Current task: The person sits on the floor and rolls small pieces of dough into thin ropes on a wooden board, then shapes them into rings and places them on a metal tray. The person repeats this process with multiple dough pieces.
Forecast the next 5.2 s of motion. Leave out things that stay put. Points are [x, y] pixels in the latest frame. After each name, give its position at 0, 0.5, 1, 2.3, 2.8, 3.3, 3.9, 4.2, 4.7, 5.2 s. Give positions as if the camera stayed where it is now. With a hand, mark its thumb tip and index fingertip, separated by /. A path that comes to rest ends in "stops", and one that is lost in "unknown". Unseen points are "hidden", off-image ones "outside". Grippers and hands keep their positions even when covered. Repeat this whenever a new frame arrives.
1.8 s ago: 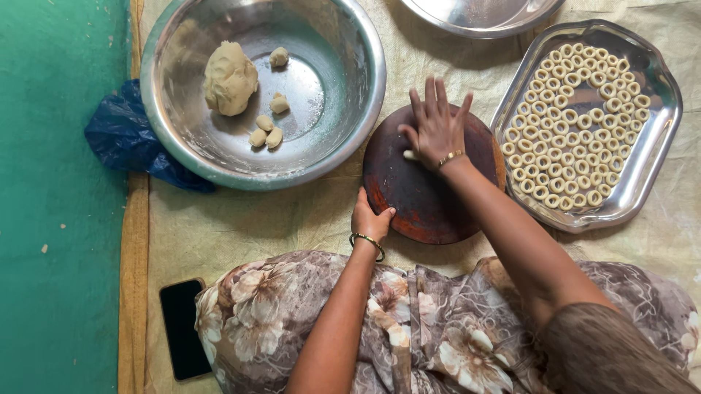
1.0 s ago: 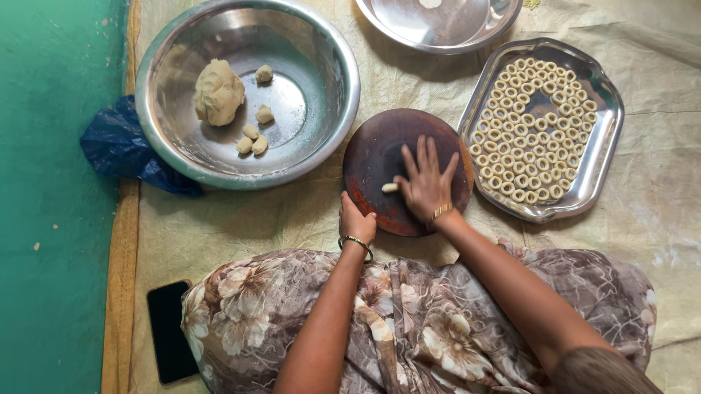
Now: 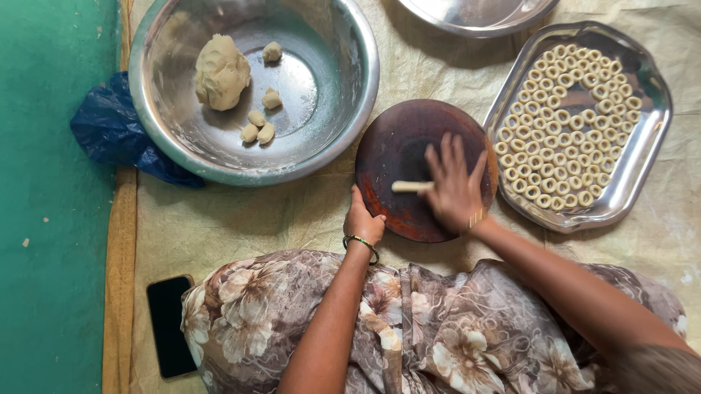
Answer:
dough rope: [427, 186] [431, 170] [443, 212] [438, 220] [427, 217] [432, 217] [436, 175] [440, 182] [439, 190] [439, 170]
left hand: [384, 218]/[351, 184] [385, 219]/[351, 185] [391, 225]/[356, 196] [404, 252]/[390, 225] [405, 230]/[396, 207] [408, 228]/[401, 206] [396, 215]/[388, 197] [400, 214]/[387, 195] [402, 216]/[372, 188] [403, 220]/[374, 190]
right hand: [422, 188]/[435, 149] [424, 152]/[442, 115] [484, 213]/[518, 176] [465, 234]/[478, 195] [458, 242]/[458, 210] [466, 221]/[478, 188] [431, 151]/[448, 119] [433, 168]/[454, 133] [430, 193]/[443, 155] [434, 156]/[456, 121]

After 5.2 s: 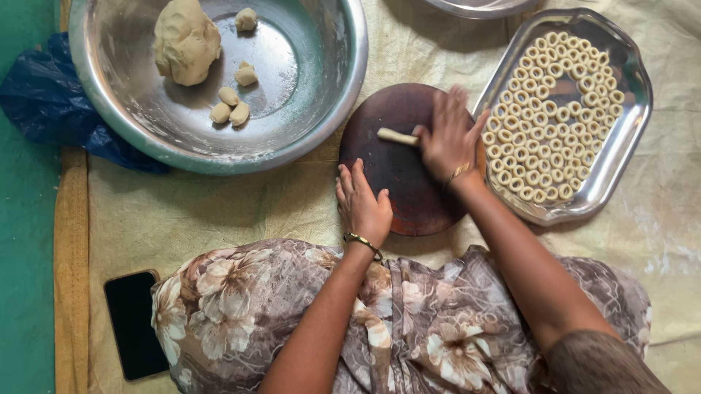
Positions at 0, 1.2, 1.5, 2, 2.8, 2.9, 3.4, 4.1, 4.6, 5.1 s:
dough rope: [423, 142] [428, 138] [422, 202] [421, 182] [425, 210] [426, 202] [421, 204] [430, 210] [431, 193] [429, 216]
large steel basin of dough: [218, 50] [218, 50] [218, 50] [218, 50] [218, 50] [218, 50] [207, 37] [218, 38] stops
left hand: [385, 194]/[356, 161] [375, 194]/[338, 176] [366, 193]/[342, 179] [357, 179]/[345, 177] [351, 172]/[355, 175] [351, 168]/[338, 172] [271, 148]/[263, 142] [348, 169]/[362, 175] [341, 168]/[352, 174] [332, 161]/[327, 159]
right hand: [419, 127]/[443, 91] [433, 98]/[456, 62] [418, 210]/[431, 169] [383, 164]/[402, 126] [376, 232]/[388, 187] [376, 210]/[390, 165] [395, 200]/[416, 160] [364, 200]/[384, 161] [357, 178]/[371, 135] [382, 220]/[398, 178]

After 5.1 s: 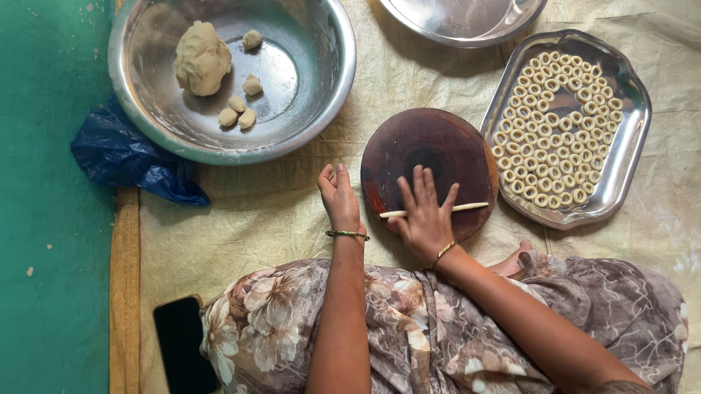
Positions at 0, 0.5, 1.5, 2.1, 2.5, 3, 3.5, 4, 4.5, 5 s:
dough rope: [434, 210] [430, 183] [437, 180] [429, 183] [433, 205] [427, 175] [431, 203] [425, 164] [427, 211] [423, 158]
right hand: [390, 218]/[402, 177] [386, 149]/[401, 112] [361, 158]/[367, 119] [353, 165]/[359, 127] [354, 214]/[357, 176] [343, 156]/[349, 115] [381, 231]/[390, 188] [391, 118]/[405, 84] [398, 237]/[405, 196] [392, 119]/[409, 82]

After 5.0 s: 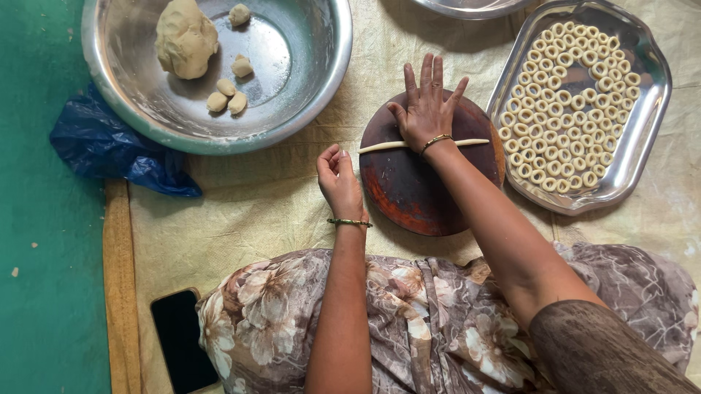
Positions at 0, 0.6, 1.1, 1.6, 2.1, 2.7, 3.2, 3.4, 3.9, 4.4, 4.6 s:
dough rope: [423, 143] [424, 187] [418, 161] [422, 192] [419, 172] [423, 181] [416, 181] [419, 178] [420, 160] [429, 151] [423, 146]
left hand: [342, 152]/[339, 146] [343, 154]/[339, 148] [342, 153]/[340, 147] [341, 154]/[339, 148] [340, 153]/[338, 148] [346, 154]/[342, 148] [346, 158]/[341, 153] [343, 161]/[338, 156] [340, 181]/[332, 174] [448, 202]/[427, 160] [459, 171]/[435, 129]
right hand: [390, 104]/[407, 64] [419, 188]/[434, 147] [441, 119]/[461, 87] [437, 180]/[451, 145] [382, 156]/[396, 115] [389, 178]/[398, 135] [461, 199]/[483, 159] [452, 213]/[473, 171] [443, 175]/[463, 136] [474, 192]/[502, 156] [489, 166]/[524, 136]

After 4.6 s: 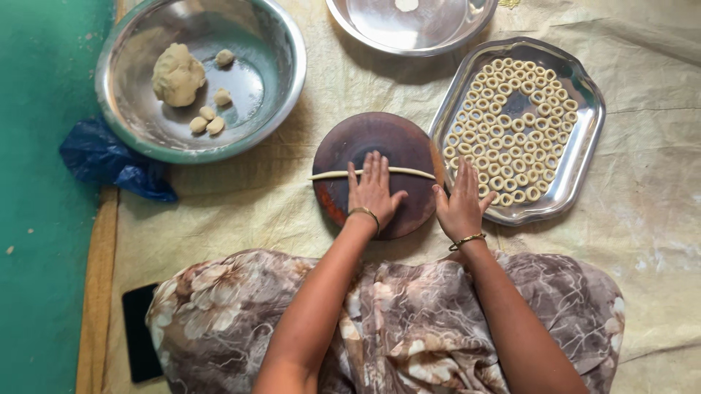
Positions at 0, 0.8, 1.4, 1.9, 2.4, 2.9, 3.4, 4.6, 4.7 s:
dough rope: [372, 171] [371, 186] [374, 187] [370, 177] [368, 193] [369, 186] [371, 198] [364, 171] [363, 170]
left hand: [406, 191]/[383, 155] [422, 219]/[398, 179] [419, 231]/[399, 191] [436, 202]/[414, 163] [441, 237]/[423, 194] [444, 233]/[425, 189] [403, 241]/[373, 201] [388, 177]/[359, 144] [387, 176]/[356, 144]
right hand: [435, 187]/[464, 157] [437, 176]/[471, 149] [444, 173]/[476, 149] [461, 166]/[493, 143] [457, 163]/[489, 144] [452, 166]/[484, 147] [448, 168]/[479, 146] [445, 169]/[472, 149] [445, 169]/[472, 150]

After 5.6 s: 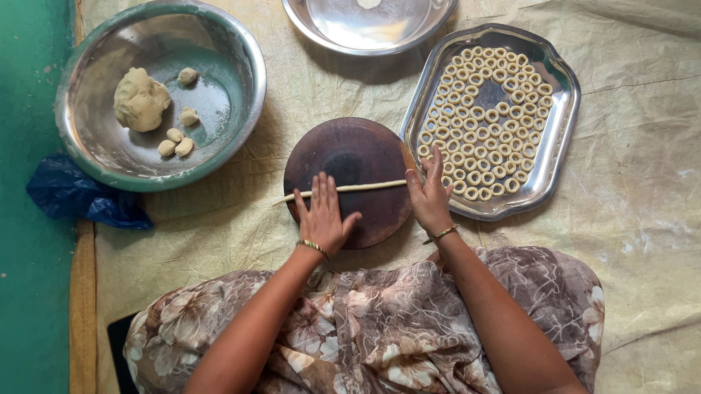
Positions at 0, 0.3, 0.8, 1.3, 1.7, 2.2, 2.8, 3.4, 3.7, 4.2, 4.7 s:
dough rope: [341, 189] [339, 175] [344, 199] [341, 184] [338, 205] [336, 190] [340, 178] [343, 184] [349, 183] [346, 190] [349, 172]
left hand: [358, 211]/[329, 179] [354, 183]/[324, 150] [348, 241]/[318, 201] [333, 206]/[303, 168] [332, 254]/[305, 213] [338, 227]/[310, 188] [321, 191]/[298, 161] [287, 197]/[287, 192] [294, 198]/[293, 189] [336, 237]/[303, 202] [330, 190]/[292, 161]
right hand: [409, 172]/[437, 147] [408, 172]/[437, 147] [363, 225]/[370, 183] [368, 215]/[381, 173] [367, 211]/[383, 170] [367, 209]/[386, 168] [381, 198]/[396, 162] [398, 182]/[398, 177] [411, 175]/[412, 169] [402, 177]/[408, 162] [397, 180]/[409, 154]

